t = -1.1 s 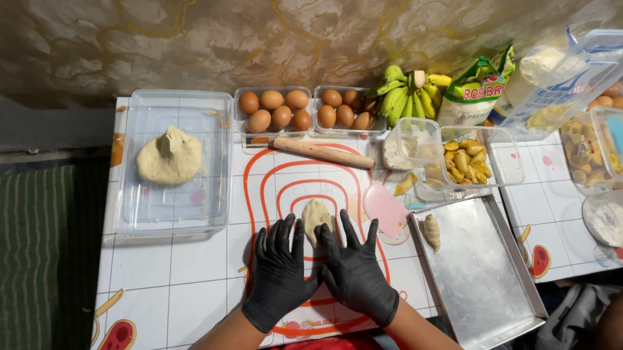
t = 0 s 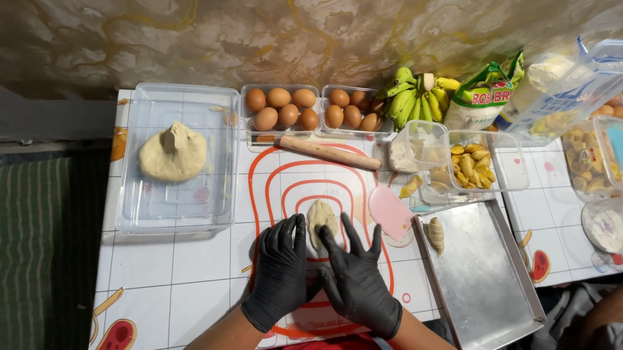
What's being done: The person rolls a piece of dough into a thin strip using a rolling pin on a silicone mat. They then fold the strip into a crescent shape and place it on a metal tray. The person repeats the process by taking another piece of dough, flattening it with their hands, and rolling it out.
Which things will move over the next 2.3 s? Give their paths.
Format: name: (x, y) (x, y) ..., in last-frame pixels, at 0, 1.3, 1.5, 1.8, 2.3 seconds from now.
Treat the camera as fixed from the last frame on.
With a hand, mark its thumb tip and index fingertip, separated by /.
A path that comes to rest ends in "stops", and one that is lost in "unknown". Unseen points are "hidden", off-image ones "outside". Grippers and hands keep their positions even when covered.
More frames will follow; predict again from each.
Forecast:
right hand: (323, 269)/(321, 232) (318, 235)/(317, 197) (318, 239)/(304, 207) (318, 248)/(317, 211) (311, 237)/(299, 207)

